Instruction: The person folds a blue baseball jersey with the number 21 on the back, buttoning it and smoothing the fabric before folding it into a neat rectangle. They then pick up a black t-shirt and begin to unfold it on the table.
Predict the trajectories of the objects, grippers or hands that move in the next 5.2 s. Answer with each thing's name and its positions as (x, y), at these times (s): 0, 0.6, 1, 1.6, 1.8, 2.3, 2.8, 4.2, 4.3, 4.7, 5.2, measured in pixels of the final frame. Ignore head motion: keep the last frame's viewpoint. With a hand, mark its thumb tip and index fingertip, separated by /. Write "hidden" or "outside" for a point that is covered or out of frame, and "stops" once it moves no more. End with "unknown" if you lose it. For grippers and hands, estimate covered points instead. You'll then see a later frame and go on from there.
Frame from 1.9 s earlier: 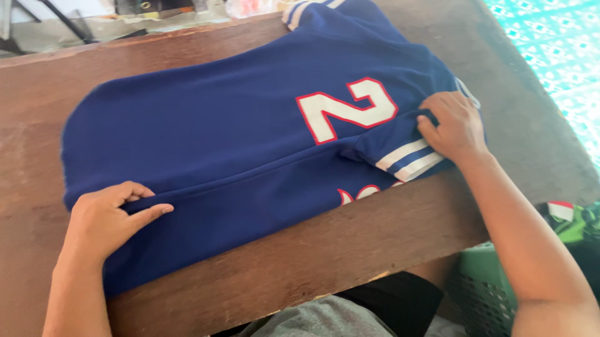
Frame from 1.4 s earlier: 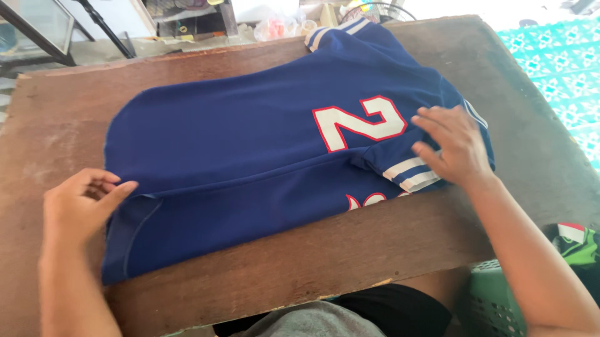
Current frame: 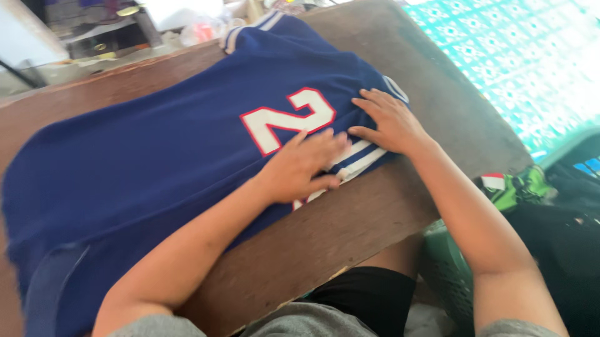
left hand: (341, 187)/(349, 146) (338, 192)/(343, 171) (338, 195)/(342, 170) (330, 172)/(332, 143) (331, 173)/(332, 141) (331, 171)/(333, 142) (331, 173)/(332, 145) (188, 242)/(170, 202) (148, 258)/(120, 218) (79, 280)/(50, 246) (193, 221)/(171, 180)
right hand: (352, 133)/(355, 100) (384, 95)/(401, 103) (378, 94)/(396, 98) (365, 105)/(377, 93) (334, 139)/(331, 110) (350, 124)/(344, 99) (347, 128)/(346, 93) (343, 134)/(335, 113) (343, 134)/(335, 113) (346, 144)/(339, 120) (289, 146)/(283, 126)

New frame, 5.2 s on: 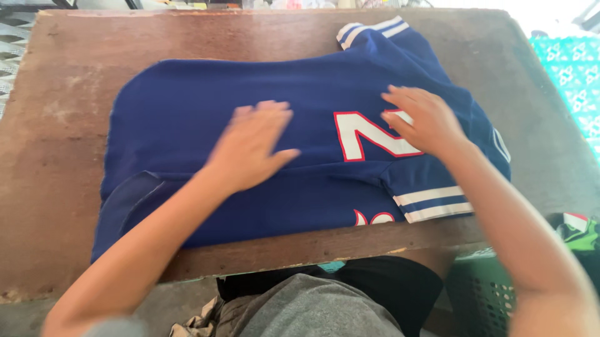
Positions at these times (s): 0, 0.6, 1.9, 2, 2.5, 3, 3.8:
blue baseball jersey: (305, 150) (305, 150) (310, 152) (311, 153) (314, 161) (308, 171) (305, 175)
left hand: (290, 154)/(281, 113) (171, 112)/(141, 86) (237, 71)/(239, 62) (240, 71)/(241, 68) (232, 123)/(228, 121) (207, 147)/(209, 147) (197, 156)/(195, 164)
right hand: (388, 119)/(388, 99) (362, 104)/(363, 81) (423, 73)/(437, 60) (425, 73)/(434, 63) (479, 90)/(489, 80) (471, 130)/(479, 120) (478, 142)/(483, 138)

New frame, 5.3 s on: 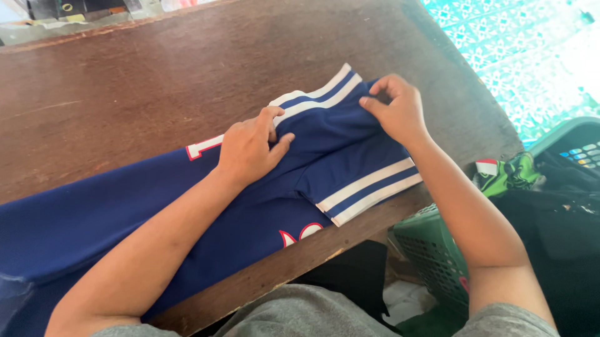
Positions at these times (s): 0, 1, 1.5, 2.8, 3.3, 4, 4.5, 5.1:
left hand: (292, 137)/(280, 113) (304, 165)/(302, 129) (309, 164)/(298, 120) (302, 163)/(286, 118) (206, 189)/(193, 147) (63, 238)/(28, 206) (64, 225)/(29, 193) (245, 192)/(235, 148)
right hand: (363, 100)/(374, 93) (351, 124)/(354, 105) (326, 143)/(322, 112) (316, 157)/(309, 118) (314, 158)/(308, 120) (311, 163)/(304, 123) (314, 159)/(309, 121) (316, 161)/(311, 125)

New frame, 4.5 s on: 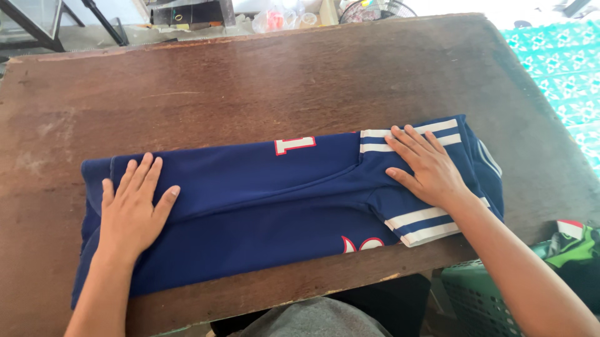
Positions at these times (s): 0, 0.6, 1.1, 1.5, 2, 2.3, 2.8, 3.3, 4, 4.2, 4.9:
left hand: (176, 189)/(155, 159) (324, 189)/(321, 149) (264, 198)/(258, 160) (169, 193)/(147, 158) (179, 190)/(159, 153) (227, 206)/(215, 170) (246, 186)/(243, 152) (255, 196)/(254, 157) (238, 191)/(235, 145) (198, 179)/(176, 128) (105, 185)/(94, 155)
right hand: (388, 171)/(387, 136) (389, 174)/(388, 141) (389, 177)/(387, 144) (387, 178)/(386, 144) (387, 178)/(387, 144) (386, 179)/(386, 145) (304, 171)/(297, 157) (291, 189)/(288, 155) (293, 175)/(290, 156) (295, 173)/(290, 157) (270, 175)/(271, 158)

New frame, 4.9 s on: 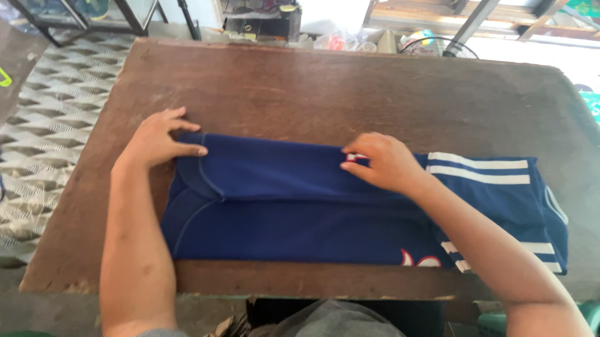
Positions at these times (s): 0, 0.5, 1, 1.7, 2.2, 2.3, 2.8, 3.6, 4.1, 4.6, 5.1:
blue baseball jersey: (361, 204) (366, 212) (374, 210) (422, 197) (402, 205) (407, 202) (448, 213) (440, 209) (477, 210) stops
left hand: (200, 155)/(195, 129) (202, 157)/(196, 145) (199, 146)/(196, 141) (334, 61)/(368, 57) (445, 146)/(446, 134) (454, 138)/(451, 130) (522, 151)/(516, 142) (501, 151)/(504, 137) (464, 212)/(466, 173) (453, 228)/(459, 179) (440, 169)/(434, 144)
right hand: (344, 169)/(346, 154) (227, 290)/(226, 254) (229, 250)/(218, 240) (464, 238)/(510, 166) (503, 232)/(541, 203) (514, 230)/(542, 199) outside (563, 243)/(596, 212) (528, 237)/(533, 203) (471, 181)/(469, 155) (522, 167)/(547, 142)

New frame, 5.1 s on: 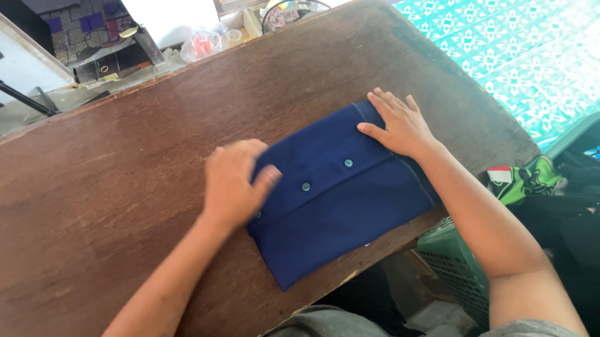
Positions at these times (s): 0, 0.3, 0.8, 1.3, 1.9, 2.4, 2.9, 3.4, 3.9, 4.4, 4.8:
blue baseball jersey: (333, 192) (333, 192) (333, 192) (328, 180) (293, 199) stops
left hand: (274, 176)/(261, 151) (239, 163)/(237, 162) (270, 187)/(251, 168) (235, 181)/(242, 160) (241, 155)/(228, 135) (274, 153)/(257, 117) (274, 152)/(256, 117) (273, 154)/(255, 118) (272, 156)/(255, 120) (211, 131)/(186, 107) (226, 151)/(222, 135)
right hand: (360, 127)/(373, 92) (334, 156)/(328, 120) (337, 155)/(334, 121) (346, 156)/(373, 148) (316, 163)/(311, 143) (299, 127)/(294, 101) (315, 109)/(305, 103) (292, 131)/(283, 105) (296, 131)/(288, 113) (303, 120)/(299, 107) (317, 112)/(321, 108)

